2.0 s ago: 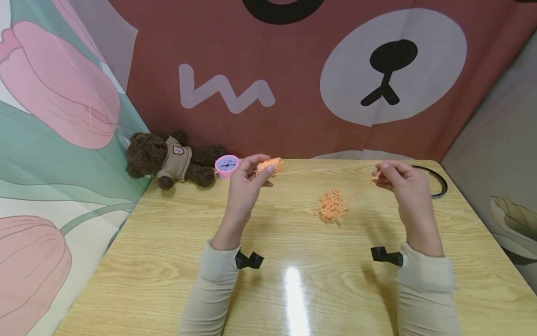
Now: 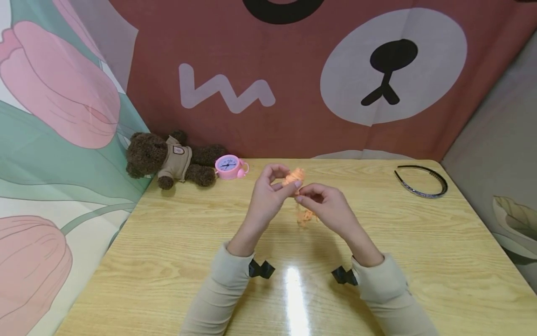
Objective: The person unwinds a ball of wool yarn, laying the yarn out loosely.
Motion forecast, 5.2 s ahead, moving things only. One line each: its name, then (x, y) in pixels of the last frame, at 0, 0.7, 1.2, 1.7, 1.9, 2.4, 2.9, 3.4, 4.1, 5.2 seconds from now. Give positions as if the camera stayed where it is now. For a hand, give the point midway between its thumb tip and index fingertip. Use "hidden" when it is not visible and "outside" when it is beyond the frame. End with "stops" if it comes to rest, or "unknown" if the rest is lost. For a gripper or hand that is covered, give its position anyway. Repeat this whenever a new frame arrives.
orange yarn ball: (294, 178) (281, 172) (281, 179) (282, 175) (278, 174) (276, 176) (271, 174) (275, 174) (294, 187) (292, 192)
left hand: (297, 177) (290, 173) (292, 175) (290, 170) (288, 170) (286, 170) (283, 170) (278, 164) (297, 180) (306, 190)
right hand: (299, 197) (335, 175) (345, 173) (371, 164) (388, 160) (419, 158) (442, 160) (412, 165) (295, 202) (325, 184)

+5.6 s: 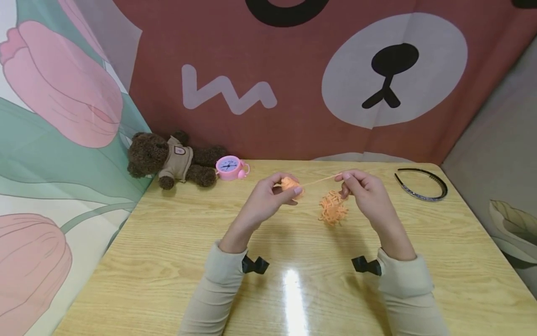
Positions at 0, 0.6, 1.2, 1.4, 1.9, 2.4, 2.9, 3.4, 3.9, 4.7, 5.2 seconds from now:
orange yarn ball: (290, 187) (282, 174) (280, 172) (277, 169) (274, 169) (272, 167) (272, 167) (287, 173) (297, 181) (288, 175) (290, 178)
left hand: (302, 187) (290, 173) (287, 169) (284, 168) (279, 166) (274, 165) (274, 165) (288, 177) (298, 186) (291, 174) (291, 173)
right hand: (341, 177) (344, 177) (372, 166) (382, 164) (409, 163) (418, 162) (410, 163) (347, 173) (308, 193) (322, 184) (351, 172)

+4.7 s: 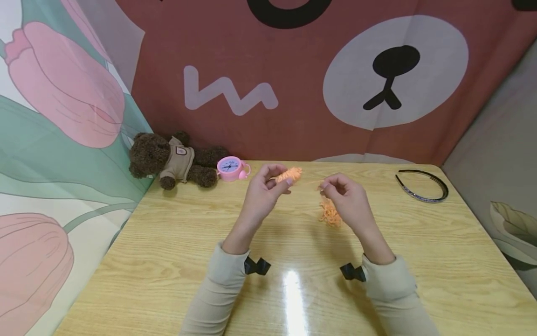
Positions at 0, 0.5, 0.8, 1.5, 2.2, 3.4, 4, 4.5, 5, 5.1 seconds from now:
orange yarn ball: (289, 175) (291, 179) (289, 179) (279, 177) (269, 170) (258, 169) (285, 181) stops
left hand: (293, 175) (292, 174) (290, 175) (290, 175) (278, 166) (262, 158) (291, 175) (287, 169) (293, 176) (292, 176)
right hand: (324, 185) (352, 172) (353, 172) (365, 168) (408, 164) (434, 171) (315, 186) (317, 192) (340, 178) (346, 175)

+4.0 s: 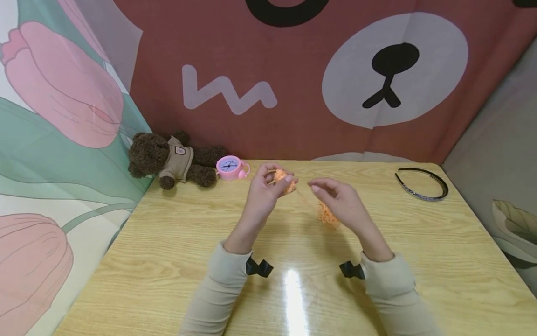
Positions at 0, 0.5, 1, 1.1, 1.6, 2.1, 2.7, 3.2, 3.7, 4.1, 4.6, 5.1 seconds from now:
orange yarn ball: (284, 180) (282, 182) (282, 180) (282, 180) (275, 176) (273, 174) (267, 173) (266, 170) (286, 182) (296, 191) (290, 183) (278, 172)
left hand: (290, 174) (286, 168) (292, 175) (291, 175) (286, 172) (283, 170) (276, 167) (272, 164) (295, 176) (306, 186) (299, 180) (282, 170)
right hand: (314, 185) (316, 191) (339, 177) (345, 174) (376, 165) (405, 160) (426, 159) (419, 166) (341, 176) (305, 197) (327, 183) (334, 178)

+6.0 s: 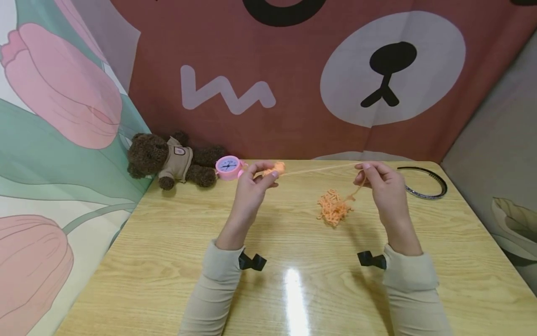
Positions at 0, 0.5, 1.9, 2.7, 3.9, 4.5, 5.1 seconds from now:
orange yarn ball: (274, 170) (273, 169) (284, 175) (288, 183) (267, 175) (263, 176) (283, 186)
left hand: (279, 170) (274, 166) (283, 171) (295, 180) (279, 172) (278, 170) (296, 184)
right hand: (363, 165) (372, 164) (340, 172) (322, 179) (396, 159) (381, 167) (299, 198)

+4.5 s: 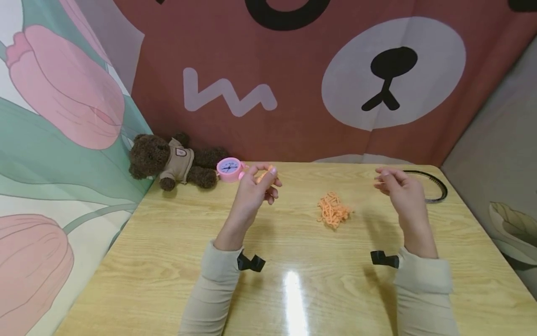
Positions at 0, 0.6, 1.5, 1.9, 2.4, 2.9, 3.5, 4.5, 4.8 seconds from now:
orange yarn ball: (264, 177) (284, 188) (271, 177) (262, 173) (253, 171) (254, 172) (284, 183) (274, 179) (272, 175)
left hand: (279, 172) (297, 186) (284, 175) (275, 170) (266, 165) (267, 166) (296, 179) (286, 175) (283, 171)
right hand: (381, 170) (300, 200) (366, 168) (392, 165) (414, 168) (410, 172) (307, 186) (349, 171) (366, 166)

